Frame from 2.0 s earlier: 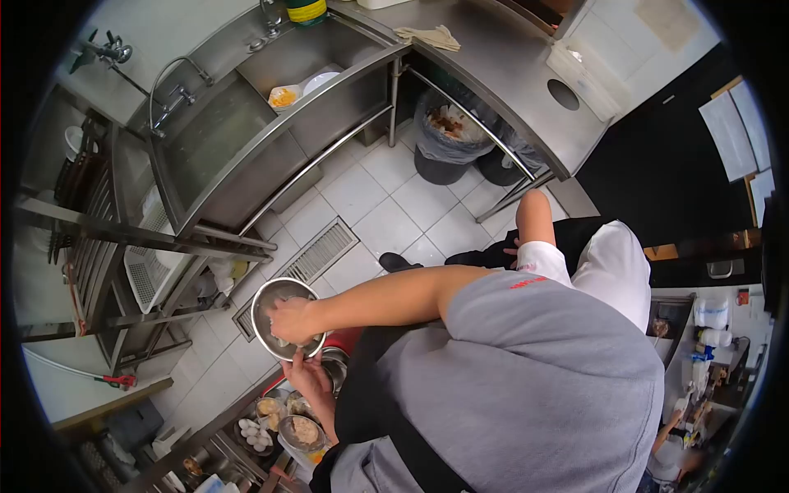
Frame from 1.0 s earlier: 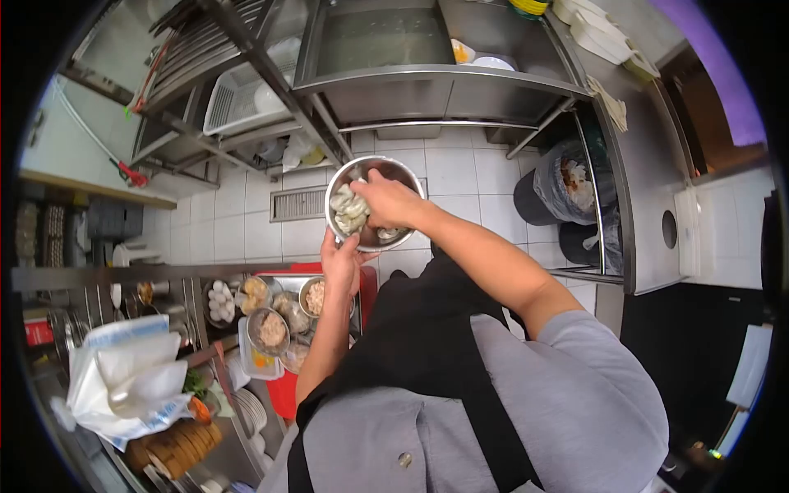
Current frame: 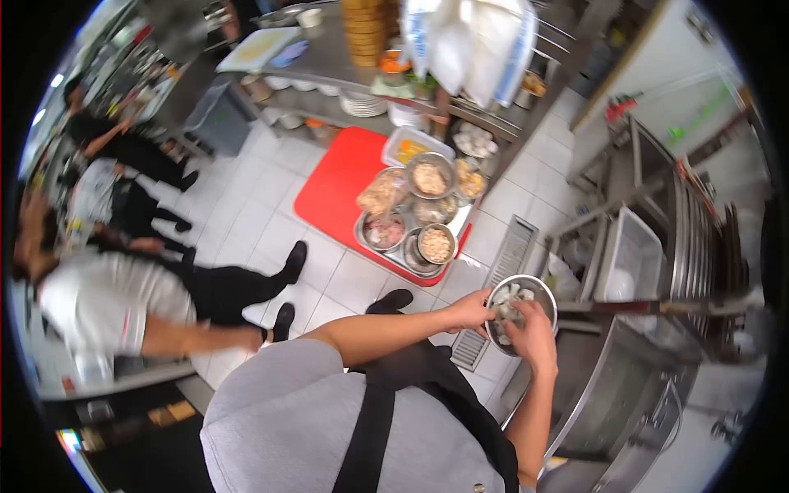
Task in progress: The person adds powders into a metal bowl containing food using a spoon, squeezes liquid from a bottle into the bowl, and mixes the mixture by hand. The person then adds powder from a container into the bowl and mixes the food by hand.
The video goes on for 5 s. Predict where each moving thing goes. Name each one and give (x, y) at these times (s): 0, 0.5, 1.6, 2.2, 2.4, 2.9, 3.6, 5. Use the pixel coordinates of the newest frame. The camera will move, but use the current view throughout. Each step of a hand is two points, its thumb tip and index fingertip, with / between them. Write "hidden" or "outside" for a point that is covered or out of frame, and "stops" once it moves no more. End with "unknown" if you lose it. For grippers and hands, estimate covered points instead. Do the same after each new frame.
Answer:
metal bowl of raw shrimp: (520, 314) (485, 307) (476, 264) (449, 270) (454, 261) (503, 261) (487, 270) (585, 212)
left hand: (494, 318)/(503, 301) (460, 318)/(462, 290) (460, 290)/(449, 268) (438, 296)/(428, 278) (441, 284)/(430, 263) (475, 275)/(475, 252) (455, 282)/(457, 255) (573, 221)/(570, 210)
right hand: (518, 322)/(523, 299) (481, 307)/(478, 291) (480, 288)/(461, 258) (448, 278)/(429, 268) (458, 279)/(440, 252) (498, 264)/(494, 243) (463, 279)/(468, 248) (586, 214)/(582, 200)

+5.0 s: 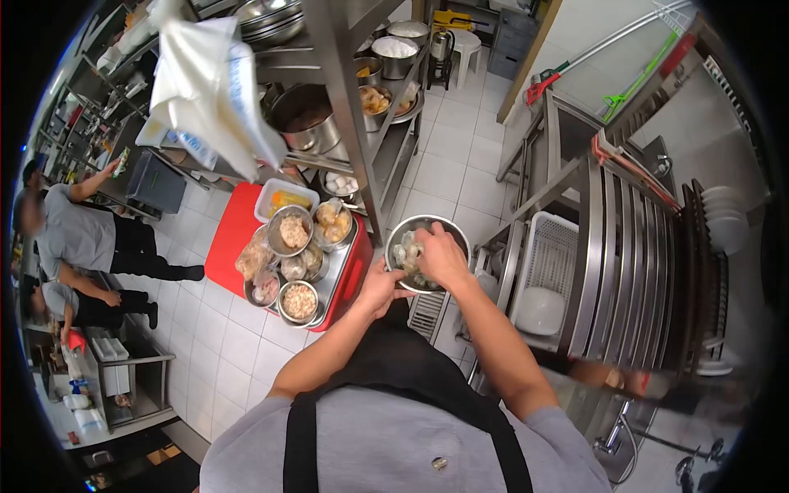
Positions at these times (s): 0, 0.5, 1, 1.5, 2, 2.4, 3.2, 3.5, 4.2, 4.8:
metal bowl of raw shrimp: (427, 254) (432, 142) (409, 87) (404, 64) (402, 45) (405, 41) (386, 43) (371, 50) (392, 43) (401, 37)
left hand: (403, 271)/(406, 255) (410, 155)/(409, 145) (398, 97)/(390, 96) (396, 72)/(389, 74) (397, 54)/(391, 55) (401, 50)/(397, 50) (377, 56)/(374, 56) (365, 61)/(358, 61) (385, 52)/(377, 51) (394, 46)/(387, 46)
right hand: (425, 257)/(419, 240) (430, 96)/(428, 98) (379, 47)/(386, 44) (383, 52)/(381, 50) (403, 45)/(392, 41) (406, 57)/(390, 45) (389, 32)/(376, 31) (396, 40)/(390, 39) (379, 41)/(370, 35) (397, 39)/(381, 30)

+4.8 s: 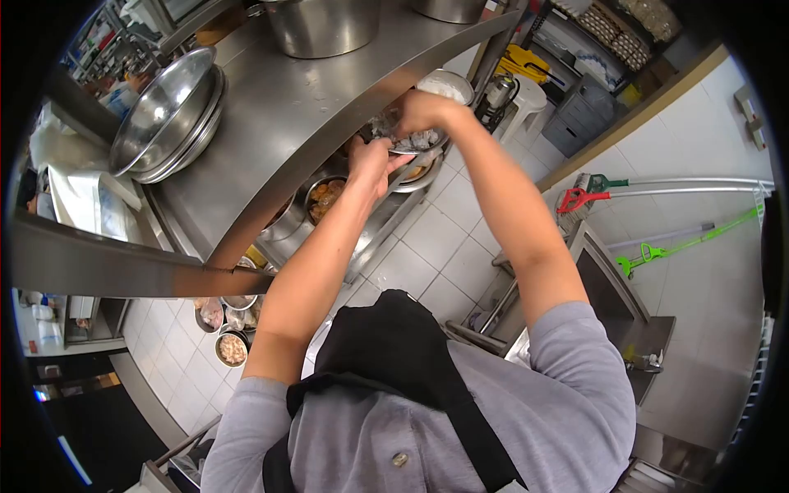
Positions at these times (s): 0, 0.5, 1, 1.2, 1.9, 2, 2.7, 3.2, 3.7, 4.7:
metal bowl of raw shrimp: (407, 124) (396, 127) (395, 127) (392, 130) (370, 153) (363, 163) (383, 155) (420, 138) (423, 139) (414, 140)
left hand: (389, 140)/(383, 131) (386, 142)/(383, 133) (383, 147)/(376, 132) (378, 147)/(372, 132) (352, 179)/(344, 164) (344, 189)/(337, 172) (363, 179)/(359, 165) (404, 158)/(401, 141) (407, 161)/(405, 142) (397, 165)/(393, 142)
right hand: (402, 125)/(388, 99) (398, 137)/(383, 108) (388, 135)/(385, 108) (387, 139)/(378, 115) (405, 92)/(403, 89) (406, 100)/(404, 96) (396, 108)/(392, 102) (400, 150)/(407, 118) (406, 147)/(402, 124) (390, 155)/(392, 128)

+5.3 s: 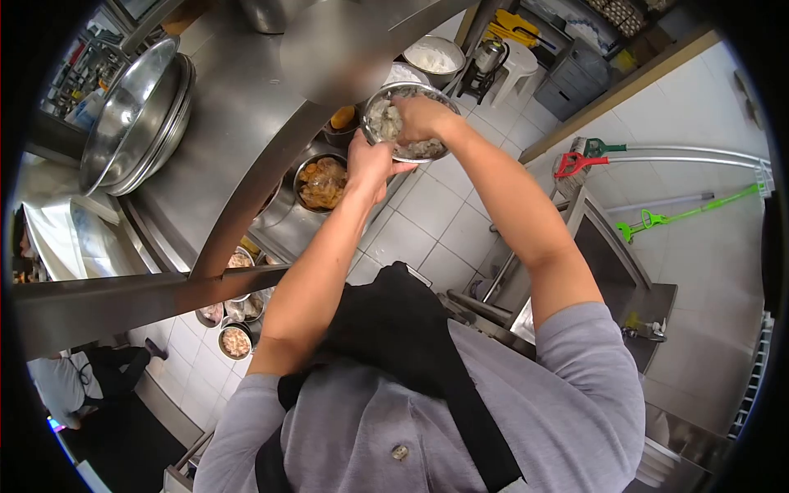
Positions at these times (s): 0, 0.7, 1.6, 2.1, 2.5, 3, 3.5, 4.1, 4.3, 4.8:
metal bowl of raw shrimp: (411, 122) (402, 121) (400, 118) (412, 142) (436, 188) (460, 259) (419, 212) (389, 189) (395, 196) (378, 167)
left hand: (391, 144)/(389, 121) (387, 141)/(384, 118) (383, 144)/(376, 120) (384, 166)/(383, 145) (402, 205)/(413, 183) (423, 262)/(433, 255) (384, 233)/(391, 205) (368, 216)/(350, 187) (370, 222)/(359, 194) (365, 184)/(352, 165)
right hand: (405, 139)/(395, 101) (399, 125)/(381, 90) (368, 128)/(371, 103) (387, 140)/(386, 126) (417, 181)/(409, 171) (458, 259)/(450, 240) (429, 200)/(423, 185) (394, 95)/(382, 79) (396, 92)/(382, 77) (378, 111)/(370, 105)

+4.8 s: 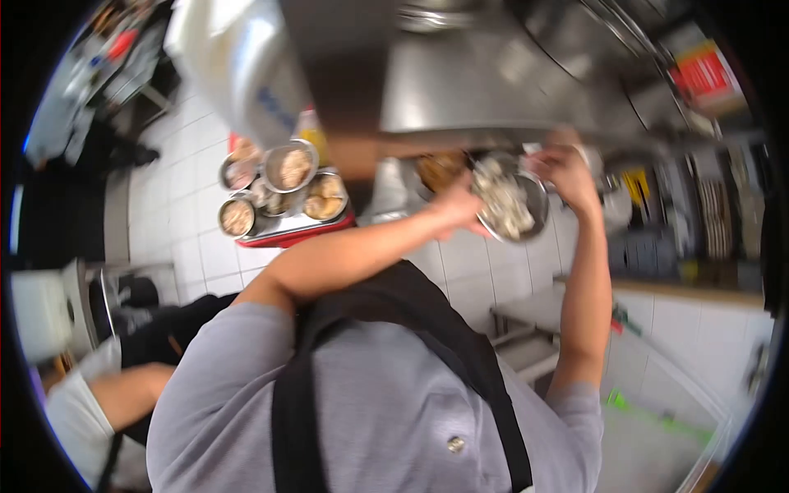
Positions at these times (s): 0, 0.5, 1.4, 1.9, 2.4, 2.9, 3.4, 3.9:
metal bowl of raw shrimp: (509, 198) (489, 210) (400, 284) (357, 275) (233, 206) (206, 148) (161, 122) (156, 93)
left hand: (493, 202)/(489, 178) (480, 214)/(472, 182) (368, 272)/(394, 245) (321, 265)/(348, 239) (213, 219)/(232, 193) (188, 170)/(196, 145) (150, 137)/(158, 119) (144, 108)/(152, 95)
right hand: (540, 161)/(536, 152) (469, 218)/(477, 181) (367, 272)/(368, 256) (319, 268)/(318, 256) (221, 220)/(234, 186) (207, 160)/(204, 133) (160, 134)/(171, 114) (158, 107)/(163, 87)

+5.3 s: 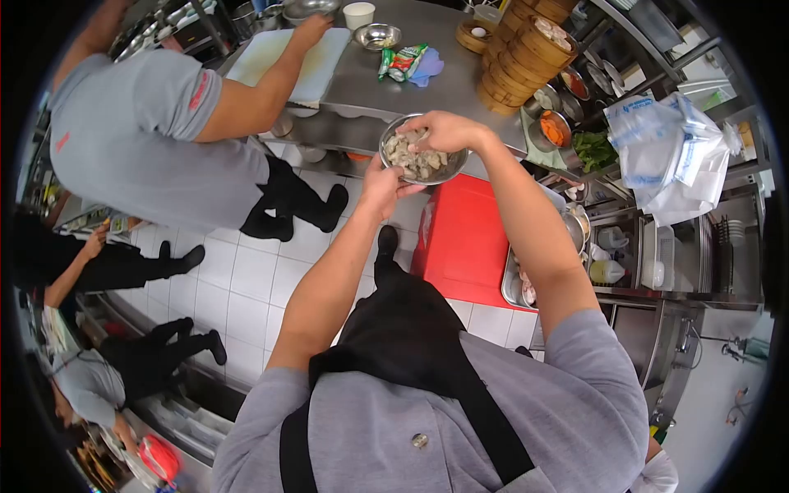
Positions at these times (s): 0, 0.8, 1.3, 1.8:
metal bowl of raw shrimp: (423, 149) (448, 82) stops
left hand: (405, 169)/(401, 151) (432, 90)/(431, 81) (428, 91)/(430, 83) (425, 89)/(429, 80)
right hand: (415, 147)/(401, 131) (434, 78)/(434, 62) (439, 79)/(439, 62) (436, 93)/(444, 82)

